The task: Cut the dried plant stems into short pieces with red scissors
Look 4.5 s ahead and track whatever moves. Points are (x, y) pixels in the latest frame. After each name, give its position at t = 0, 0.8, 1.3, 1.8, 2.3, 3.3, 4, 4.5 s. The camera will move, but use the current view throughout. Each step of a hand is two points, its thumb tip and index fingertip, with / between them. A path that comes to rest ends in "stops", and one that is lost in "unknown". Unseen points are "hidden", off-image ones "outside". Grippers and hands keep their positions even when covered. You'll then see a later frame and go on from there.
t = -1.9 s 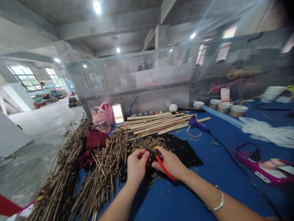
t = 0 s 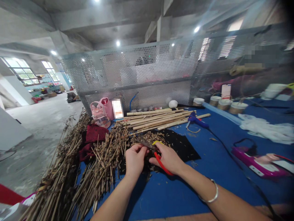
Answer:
red and yellow scissors: (155, 153) (156, 152) (155, 153) (160, 146) (159, 147) (172, 134) (163, 142) (163, 144)
long dried plant stem: hidden hidden hidden hidden hidden (178, 172) (170, 184) (158, 184)
left hand: (147, 146)/(149, 148) (147, 146)/(150, 149) (145, 146)/(149, 150) (138, 146)/(135, 150) (116, 145)/(116, 139) (152, 172)/(150, 177) (166, 160)/(163, 168) (164, 156)/(161, 161)
right hand: (150, 160)/(155, 152) (151, 157)/(157, 153) (151, 158)/(156, 153) (153, 149)/(159, 149) (153, 149)/(159, 150) (163, 140)/(166, 137) (155, 147)/(158, 145) (153, 147)/(158, 145)

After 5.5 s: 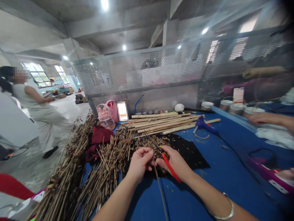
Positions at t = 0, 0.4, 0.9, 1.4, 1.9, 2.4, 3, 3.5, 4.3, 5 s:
long dried plant stem: (159, 182) (160, 180) (162, 181) (160, 179) (159, 176) stops
left hand: (154, 151)/(152, 153) (153, 151)/(152, 152) (157, 154)/(155, 156) (153, 151)/(152, 153) (153, 152)/(153, 153) (152, 150)/(153, 154) (158, 155)/(160, 161) (157, 154)/(156, 158) (154, 152)/(155, 155) (155, 154)/(157, 157)

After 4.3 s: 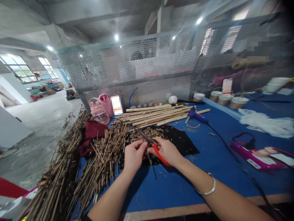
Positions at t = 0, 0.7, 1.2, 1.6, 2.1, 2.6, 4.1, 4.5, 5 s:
long dried plant stem: (151, 162) (152, 162) (150, 162) (150, 161) (151, 162) (150, 158) (150, 159) (149, 158) (148, 156)

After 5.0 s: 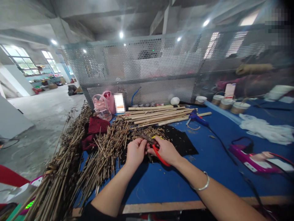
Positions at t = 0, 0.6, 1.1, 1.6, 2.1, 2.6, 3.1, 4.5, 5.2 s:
long dried plant stem: (149, 153) (150, 153) (150, 151) (148, 149) stops
left hand: (147, 140)/(150, 144) (149, 142)/(152, 143) (149, 142)/(149, 144) (149, 141)/(148, 137) (150, 141)/(152, 143) (148, 140)/(149, 139) (149, 140)/(151, 142) (151, 143)/(153, 144) (149, 142)/(150, 144)

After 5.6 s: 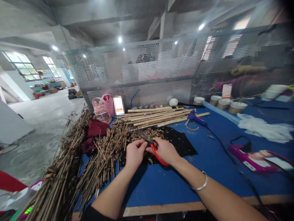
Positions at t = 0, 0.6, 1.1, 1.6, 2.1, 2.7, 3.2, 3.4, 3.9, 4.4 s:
left hand: (147, 143)/(149, 144) (147, 142)/(150, 145) (146, 141)/(147, 142) (148, 142)/(150, 141) (148, 142)/(150, 143) (147, 141)/(147, 142) (146, 141)/(147, 141) (146, 140)/(146, 140) (147, 141)/(149, 144) (144, 140)/(144, 139)

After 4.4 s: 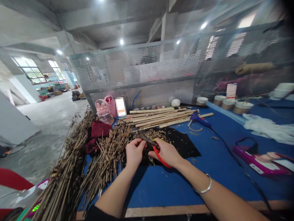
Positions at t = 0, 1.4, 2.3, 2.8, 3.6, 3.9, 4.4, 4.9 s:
red and yellow scissors: (154, 148) (155, 147) (155, 148) (156, 147) (155, 148) (155, 148) (155, 149) (166, 137)
left hand: (146, 141)/(147, 140) (148, 141)/(150, 140) (147, 142)/(150, 146) (145, 140)/(148, 143) (145, 139)/(147, 144) (144, 141)/(147, 145) (144, 141)/(146, 147) (121, 151)/(119, 147)
right hand: (150, 151)/(155, 147) (150, 149)/(156, 147) (150, 151)/(155, 146) (150, 149)/(156, 148) (150, 150)/(155, 149) (150, 154)/(154, 148) (149, 152)/(155, 150) (160, 136)/(164, 140)

